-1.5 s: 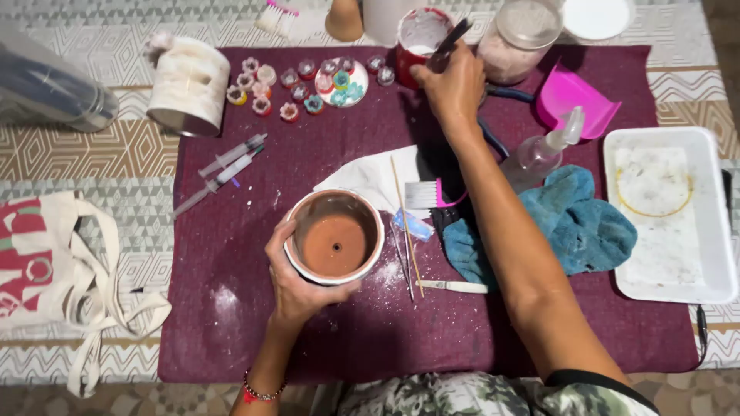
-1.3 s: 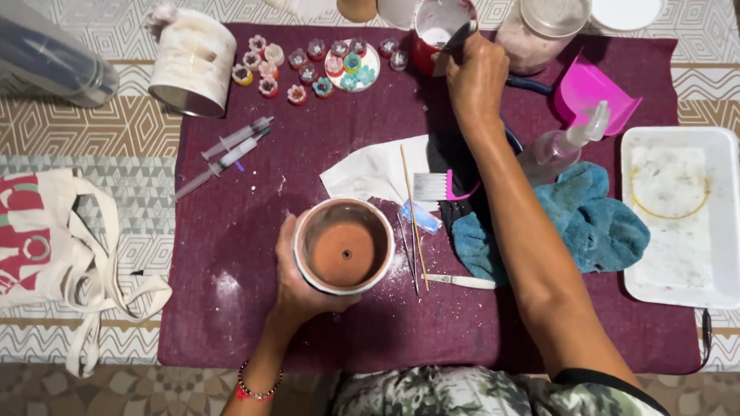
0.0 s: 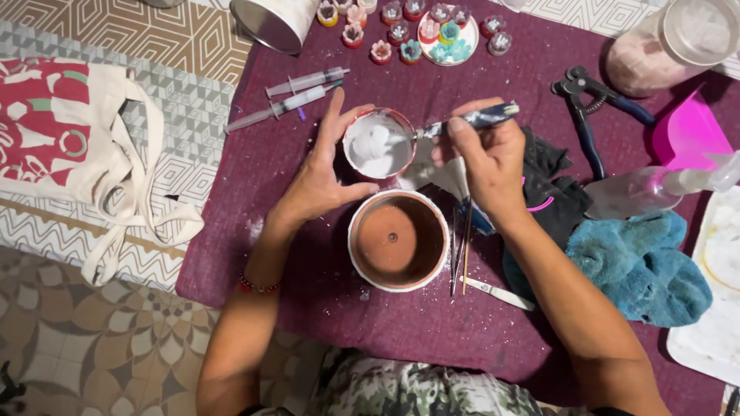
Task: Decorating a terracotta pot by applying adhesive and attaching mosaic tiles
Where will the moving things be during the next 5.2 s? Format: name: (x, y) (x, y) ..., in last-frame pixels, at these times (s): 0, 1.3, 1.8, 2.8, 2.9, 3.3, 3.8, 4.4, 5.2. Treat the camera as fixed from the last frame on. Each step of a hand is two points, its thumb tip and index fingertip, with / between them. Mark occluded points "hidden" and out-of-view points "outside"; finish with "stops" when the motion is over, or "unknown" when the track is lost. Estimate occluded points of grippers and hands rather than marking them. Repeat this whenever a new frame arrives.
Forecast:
red cup of white adhesive: (379, 144) (386, 150) (394, 148) (371, 123) stops
spoon with dark blue handle: (445, 126) (431, 157) (421, 176) (519, 184) (517, 221) (508, 251) (520, 227) (528, 232) (505, 128)
left hand: (378, 191)/(337, 89) (384, 178)/(345, 100) (385, 176)/(367, 110) (347, 173)/(313, 94) (328, 156)/(310, 98) (425, 189)/(435, 189) (416, 180)/(446, 189) (410, 179)/(443, 196) (369, 156)/(402, 145)
right hand: (456, 121)/(455, 113) (426, 163)/(424, 158) (419, 185)/(417, 176) (599, 192)/(554, 183) (577, 242)/(545, 228) (551, 276)/(529, 261) (570, 237)/(557, 233) (580, 247)/(562, 239) (561, 136)/(538, 127)

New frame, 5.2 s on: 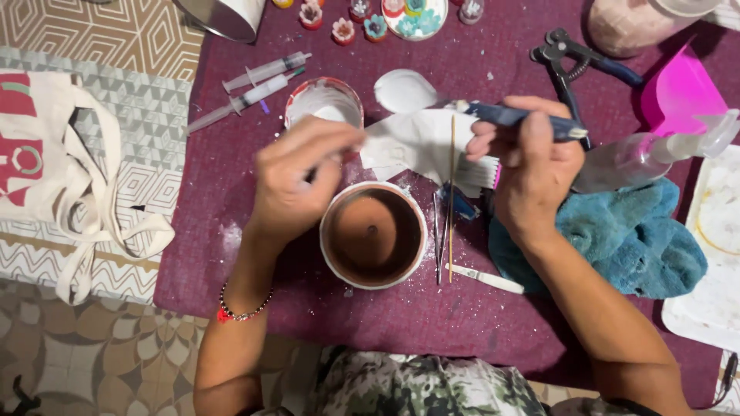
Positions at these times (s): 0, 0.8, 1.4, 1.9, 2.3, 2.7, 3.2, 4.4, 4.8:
red cup of white adhesive: (324, 111) (339, 118) (369, 127) (374, 131) (339, 119) (341, 123) (334, 118) stops
spoon with dark blue handle: (474, 109) (389, 130) (413, 141) (397, 174) (439, 137) (425, 119) (410, 119) (400, 108) (396, 97)
left hand: (327, 152)/(361, 138) (360, 161)/(318, 51) (360, 164)/(389, 72) (370, 164)/(388, 73) (362, 163)/(296, 51) (364, 162)/(297, 68) (332, 125)/(338, 104) (344, 137)/(332, 120) (340, 134)/(335, 132)
right hand: (534, 114)/(511, 104) (392, 132)/(384, 113) (402, 143)/(395, 134) (395, 174)/(395, 178) (467, 127)/(451, 128) (457, 118)/(445, 116) (436, 107)/(420, 112) (428, 86)/(415, 100) (418, 71)/(410, 86)

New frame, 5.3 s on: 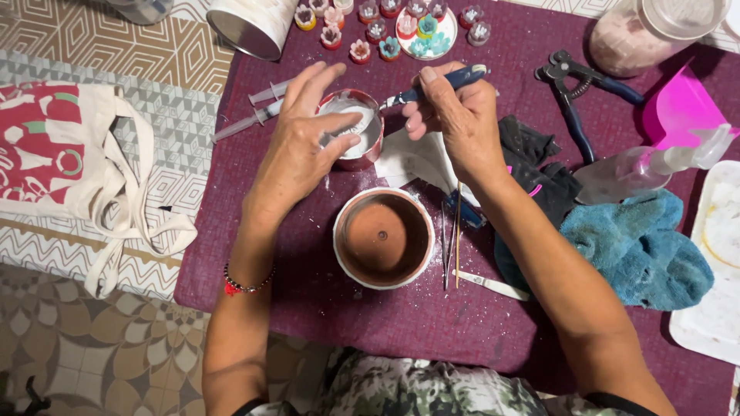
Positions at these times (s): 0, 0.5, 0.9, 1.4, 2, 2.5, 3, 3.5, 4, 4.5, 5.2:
spoon with dark blue handle: (405, 98) (397, 96) (386, 96) stops
left hand: (358, 140)/(362, 118) (360, 138)/(354, 133) (362, 128)/(363, 127) (355, 116)/(363, 118) (367, 124)/(362, 123) (400, 194)/(412, 175) (400, 186)/(415, 148) (399, 188)/(417, 145) (398, 186)/(418, 147) (383, 185)/(409, 127) (392, 186)/(410, 130)
right hand: (426, 72)/(418, 88) (414, 77)/(405, 84) (394, 156)/(402, 153) (369, 122)/(359, 108) (424, 193)/(417, 183) (420, 197)/(409, 188) (428, 218)/(415, 190) (459, 197)/(455, 183) (452, 234)/(447, 220) (437, 209)/(444, 211) (457, 221)/(462, 228)

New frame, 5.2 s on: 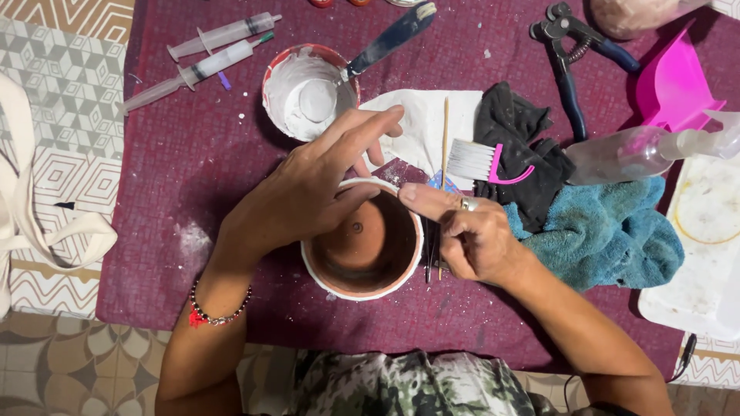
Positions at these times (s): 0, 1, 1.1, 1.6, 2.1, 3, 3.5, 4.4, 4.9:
red cup of white adhesive: (311, 92) (311, 92) (311, 92) (311, 92) (311, 92) (311, 92) (340, 116) (354, 125) (314, 96)
spoon with dark blue handle: (360, 64) (360, 64) (360, 64) (360, 64) (360, 64) (360, 64) (386, 74) (393, 124) (417, 78)
left hand: (373, 184)/(398, 114) (365, 183)/(392, 102) (370, 184)/(394, 104) (367, 183)/(395, 107) (386, 192)/(394, 108) (283, 121)/(275, 49) (358, 162)/(307, 30) (379, 167)/(345, 59) (337, 165)/(273, 21)
right hand: (449, 222)/(458, 234) (439, 214)/(448, 213) (442, 223)/(449, 226) (446, 218)/(451, 225) (433, 208)/(447, 212) (445, 170)/(454, 188) (399, 41)/(386, 66) (392, 103)/(371, 121) (472, 46)/(434, 65)

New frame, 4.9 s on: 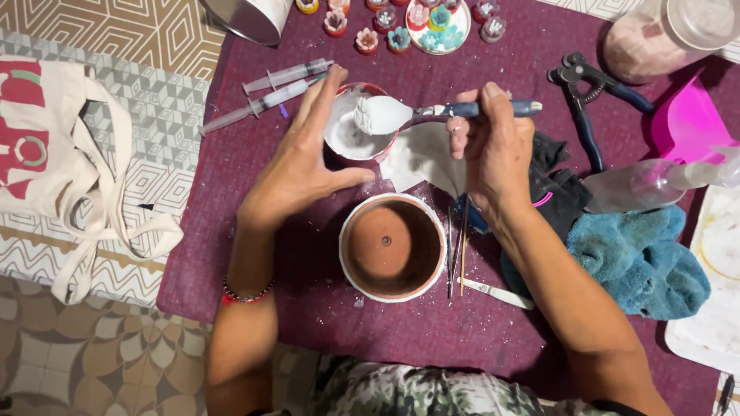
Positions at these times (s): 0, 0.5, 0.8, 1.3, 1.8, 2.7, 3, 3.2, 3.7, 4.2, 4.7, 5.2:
spoon with dark blue handle: (445, 110) (441, 96) (431, 92) (397, 91) stops
left hand: (374, 180)/(335, 65) (349, 135)/(374, 129) (347, 134)/(363, 128) (356, 125)/(338, 80) (359, 125)/(348, 88) (393, 152)/(405, 140) (409, 202)/(432, 161) (407, 196)/(434, 165) (417, 206)/(442, 162) (413, 202)/(437, 175) (427, 232)/(451, 206) (435, 225)/(437, 225)
right hand: (492, 85)/(460, 100) (484, 53)/(453, 79) (459, 59)/(441, 82) (377, 154)/(378, 117) (379, 132)/(374, 123) (425, 208)/(419, 201) (443, 218)/(424, 200) (442, 228)/(424, 205) (447, 245)/(433, 219) (459, 258)/(444, 237) (472, 226)/(454, 200) (462, 228)/(445, 208)

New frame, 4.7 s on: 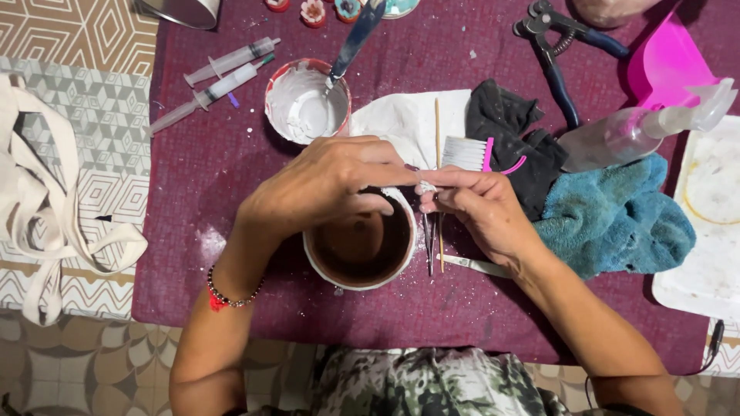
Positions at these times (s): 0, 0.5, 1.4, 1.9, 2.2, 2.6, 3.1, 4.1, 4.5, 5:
left hand: (390, 215)/(411, 185) (398, 206)/(400, 206) (363, 179)/(349, 167) (358, 182)/(346, 168) (361, 183)/(349, 162) (363, 183)/(353, 160) (363, 182)/(354, 158) (365, 178)/(355, 158) (365, 181)/(353, 156) (361, 185)/(355, 152)
right hand: (443, 201)/(423, 176) (433, 205)/(415, 185) (384, 188)/(358, 170) (386, 199)/(366, 180) (408, 212)/(388, 193) (453, 188)/(427, 171) (423, 231)/(405, 187) (430, 268)/(414, 249) (434, 252)/(420, 215) (422, 264)/(416, 218)

